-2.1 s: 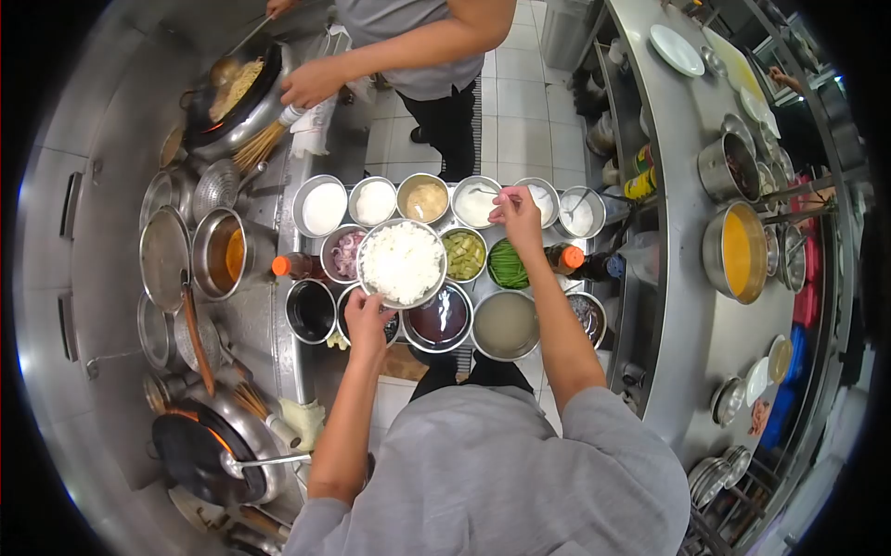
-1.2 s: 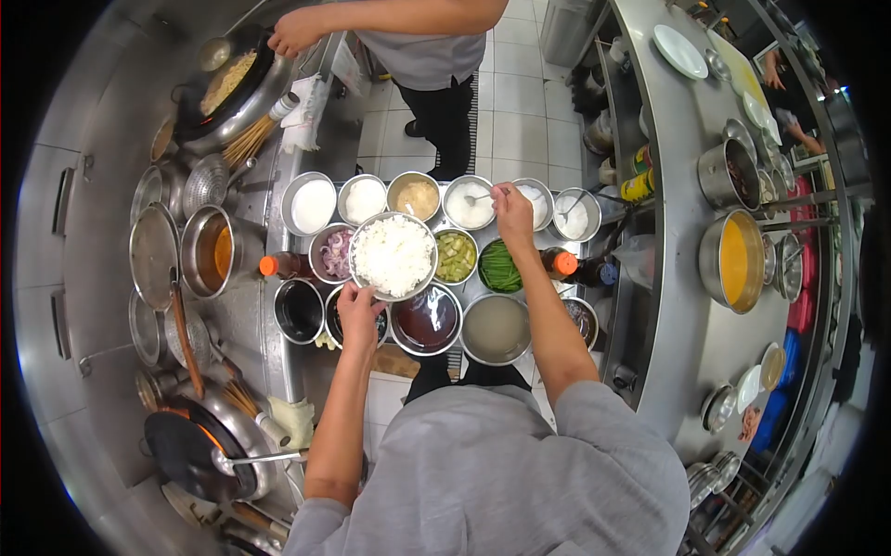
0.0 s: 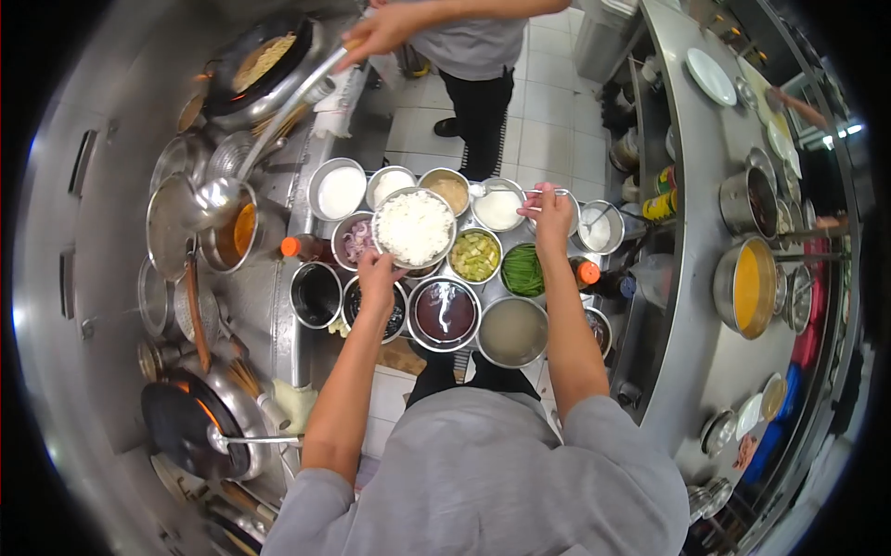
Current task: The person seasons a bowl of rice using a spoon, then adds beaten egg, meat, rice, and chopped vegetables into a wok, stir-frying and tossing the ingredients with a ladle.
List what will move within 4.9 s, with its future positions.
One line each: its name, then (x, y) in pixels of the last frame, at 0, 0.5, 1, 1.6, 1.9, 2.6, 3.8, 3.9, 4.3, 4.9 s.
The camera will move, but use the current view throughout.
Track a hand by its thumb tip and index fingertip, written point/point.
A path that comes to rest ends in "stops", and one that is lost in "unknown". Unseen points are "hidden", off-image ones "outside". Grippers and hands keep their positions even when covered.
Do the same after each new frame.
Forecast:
metal bowl of white rice: (414, 228) (415, 248) (377, 392) (359, 440) (370, 430) (373, 430) (377, 341) (384, 316) (442, 265) (476, 319)
long metal spoon: (512, 190) (485, 176) (452, 182) (447, 189) (457, 194) (451, 200) (463, 190) (465, 188) (584, 185) (572, 201)
left hand: (392, 251)/(387, 256) (392, 276)/(392, 272) (365, 422)/(360, 416) (362, 472)/(345, 453) (369, 464)/(356, 449) (373, 463)/(359, 448) (365, 377)/(361, 369) (368, 349)/(364, 348) (418, 292)/(415, 298) (460, 348)/(457, 344)
right hand: (548, 181)/(537, 184) (514, 164)/(504, 166) (459, 171)/(459, 172) (458, 182)/(453, 184) (466, 183)/(461, 185) (464, 190)/(459, 190) (497, 171)/(487, 176) (504, 167)/(493, 172) (614, 211)/(610, 199) (592, 188)/(582, 190)

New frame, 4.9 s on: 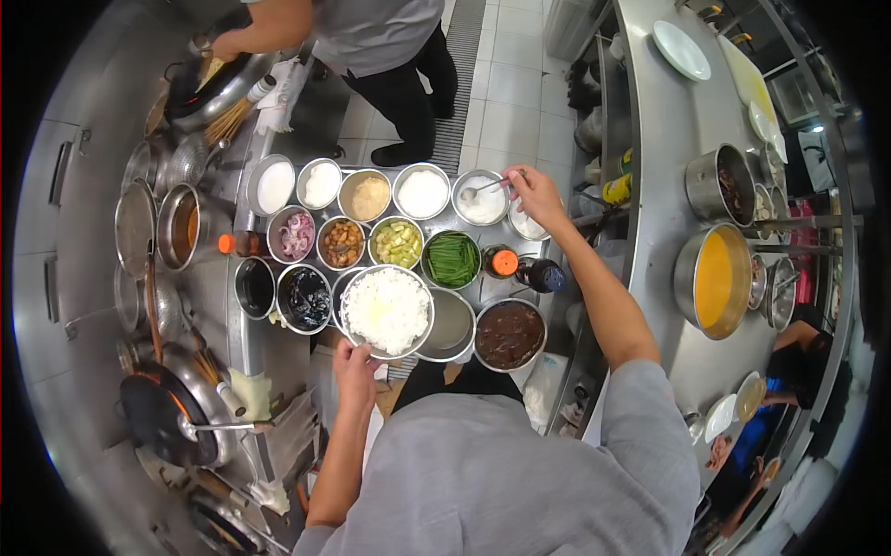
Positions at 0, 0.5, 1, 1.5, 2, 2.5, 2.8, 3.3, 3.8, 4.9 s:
metal bowl of white rice: (386, 311) (409, 271) (415, 265) (410, 260) (432, 262) (567, 392) (607, 416) (625, 435) stops
long metal spoon: (490, 185) (491, 183) (492, 190) (499, 193) (560, 211) (682, 434) (645, 447) (636, 471) (627, 489) (479, 373)
left hand: (367, 341)/(364, 337) (388, 298)/(386, 299) (395, 291)/(392, 293) (392, 288)/(389, 289) (402, 298)/(398, 299) (541, 408)/(536, 407) (598, 425)/(595, 422) (647, 454)/(656, 426) (650, 460)/(670, 452) (353, 461)/(350, 463)
right hand: (513, 169)/(503, 172) (512, 171)/(503, 172) (515, 177)/(506, 178) (529, 179)/(520, 181) (609, 225)/(597, 212) (652, 466)/(662, 453) (631, 476)/(634, 462) (630, 487)/(628, 480) (621, 506)/(617, 501) (490, 381)/(488, 371)

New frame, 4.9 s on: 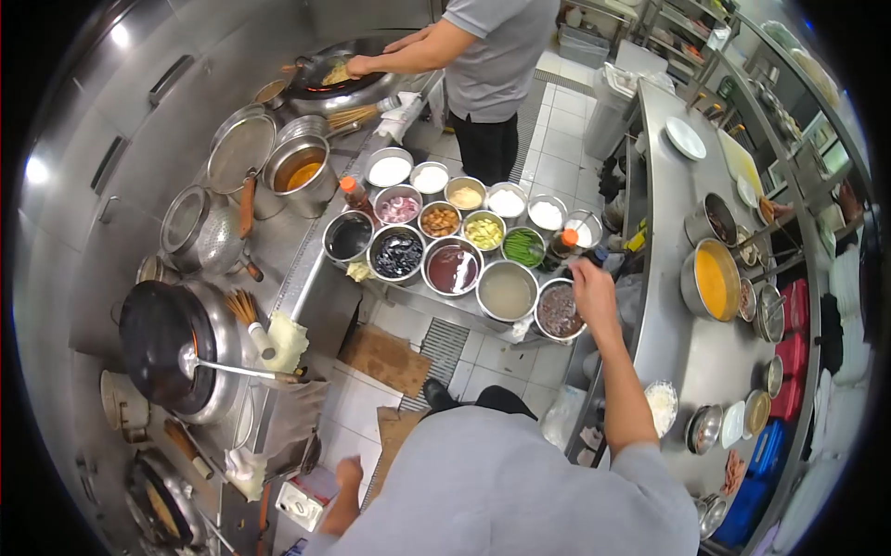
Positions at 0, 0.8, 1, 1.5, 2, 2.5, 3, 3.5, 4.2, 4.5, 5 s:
long steel ladle with wooden handle: (234, 368) (234, 368) (228, 369) (170, 369) (160, 284) (196, 317) (155, 326) (180, 304) (183, 208) (250, 179) (263, 185)
black wok: (167, 345) (167, 345) (167, 345) (167, 345) (167, 345) (157, 388) (153, 378) (177, 352) stops
left hand: (363, 454)/(356, 459) (376, 500)/(352, 509) (303, 472)/(298, 487) (306, 471)/(307, 473) (184, 416)/(188, 406) (159, 439)/(167, 439) (142, 432)/(153, 439) (179, 406)/(180, 400) (299, 374)/(300, 368) (314, 377)/(316, 372) (332, 395)/(328, 385)
right hand: (578, 265)/(575, 261) (326, 320)/(316, 308) (292, 376)/(288, 364) (196, 384)/(204, 380) (186, 334)/(190, 326) (240, 352)/(236, 335) (175, 351)/(174, 343) (217, 353)/(218, 333) (223, 253)/(229, 239) (295, 202)/(302, 194) (302, 200)/(306, 196)

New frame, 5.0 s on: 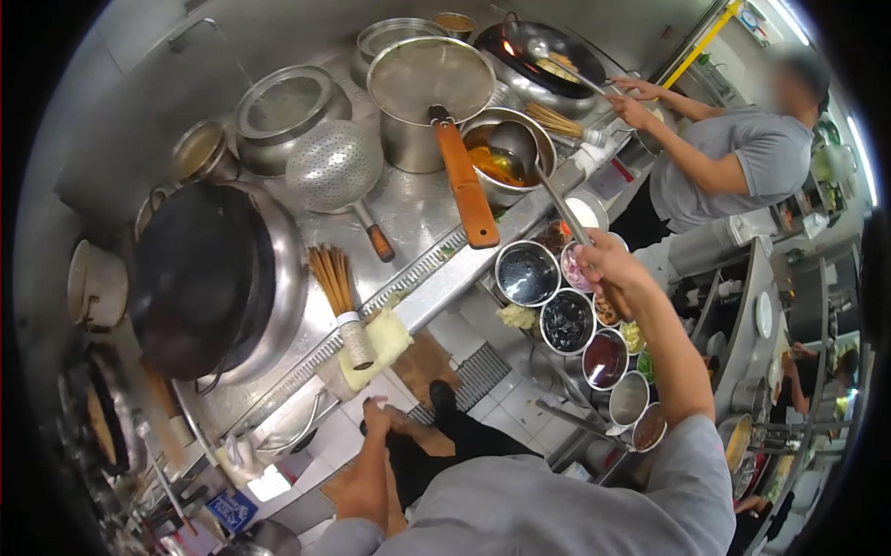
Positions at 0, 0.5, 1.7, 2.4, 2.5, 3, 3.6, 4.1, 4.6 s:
long steel ladle with wooden handle: (553, 195) (607, 180) (543, 171) (170, 337) (203, 319) (518, 529) outside outside (738, 488)
small steel bowl for diced meat: hidden hidden hidden hidden hidden outside outside outside (767, 476)
left hand: (383, 406)/(384, 394) (336, 515)/(340, 517) (260, 477)/(271, 488) (199, 463)/(167, 450) (210, 494)/(180, 488) outside (687, 537)/(689, 531) (698, 526)/(695, 524) (721, 423)/(716, 423)
right hand: (577, 248)/(572, 238) (628, 226)/(621, 221) (580, 250)/(557, 228) (215, 396)/(216, 358) (244, 374)/(238, 336) outside/(485, 544) outside outside (727, 500)/(725, 496)

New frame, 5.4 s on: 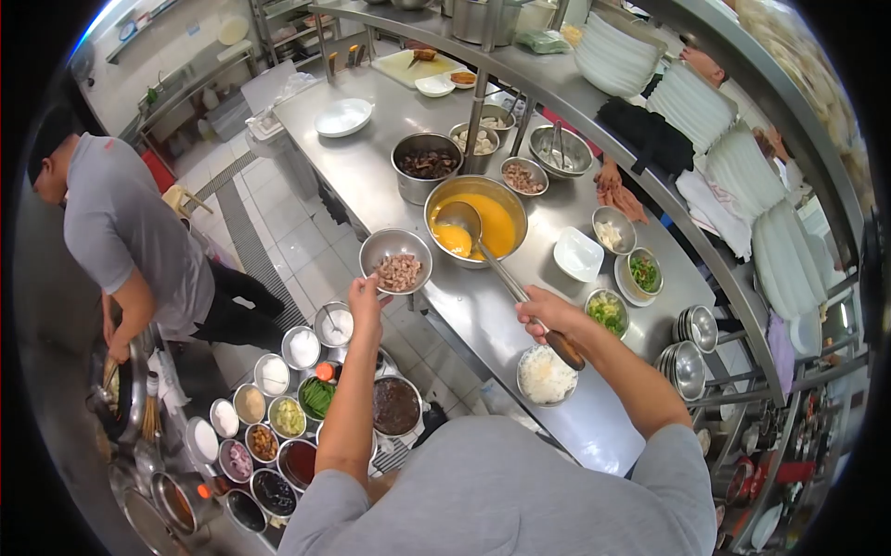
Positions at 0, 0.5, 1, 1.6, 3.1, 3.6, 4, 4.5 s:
long steel ladle with wooden handle: (498, 268) (500, 264) (504, 273) (537, 318) outside outside outside outside
small steel bowl for diced meat: (395, 261) (382, 264) (374, 242) (472, 342) hidden outside outside hidden
left hand: (374, 271)/(374, 280) (367, 274)/(367, 284) (359, 250)/(358, 261) (428, 289)/(427, 290) outside outside outside outside
right hand: (518, 305)/(519, 301) (525, 295)/(529, 294) (532, 299)/(513, 295) (600, 375)/(574, 365) outside outside outside unknown

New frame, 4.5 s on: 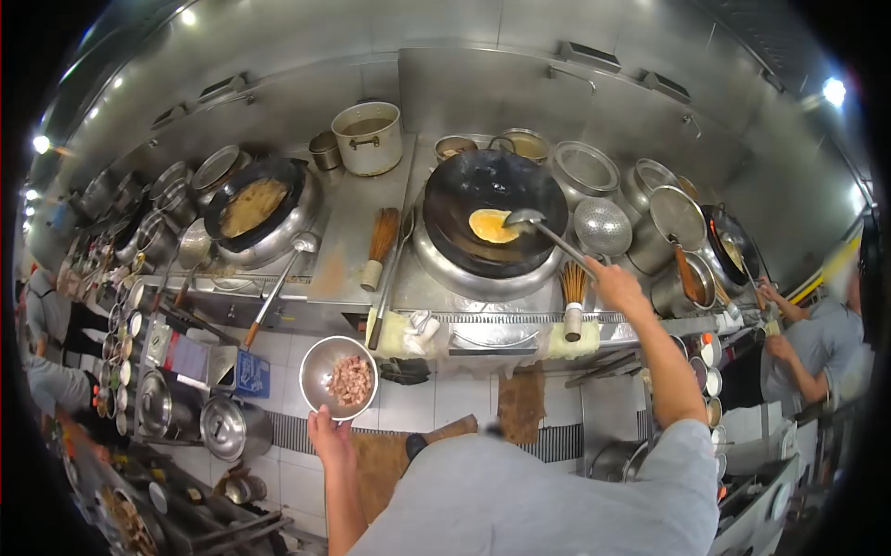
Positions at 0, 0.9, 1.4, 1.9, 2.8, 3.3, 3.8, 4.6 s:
long steel ladle with wooden handle: (560, 243) (543, 239) (514, 236) (540, 221) (497, 230) (517, 325) (529, 336) (559, 392)
black wok: (494, 211) (494, 211) (494, 211) (494, 211) (498, 211) (495, 295) (507, 322) (507, 322)
small steel bowl for diced meat: (338, 377) (307, 414) (324, 403) (340, 405) (338, 424) (345, 404) (364, 421) (461, 338)
left hand: (322, 402)/(324, 403) (292, 433)/(299, 429) (310, 428)/(310, 422) (325, 433)/(326, 429) (325, 451)/(325, 448) (317, 419)/(317, 428) (339, 438)/(339, 444) (436, 336)/(431, 336)
right hand: (600, 278)/(589, 252) (563, 283)/(566, 258) (549, 270)/(547, 253) (556, 265)/(558, 241) (508, 252)/(499, 258) (521, 368)/(514, 385) (548, 400)/(557, 368) (564, 478)/(581, 452)

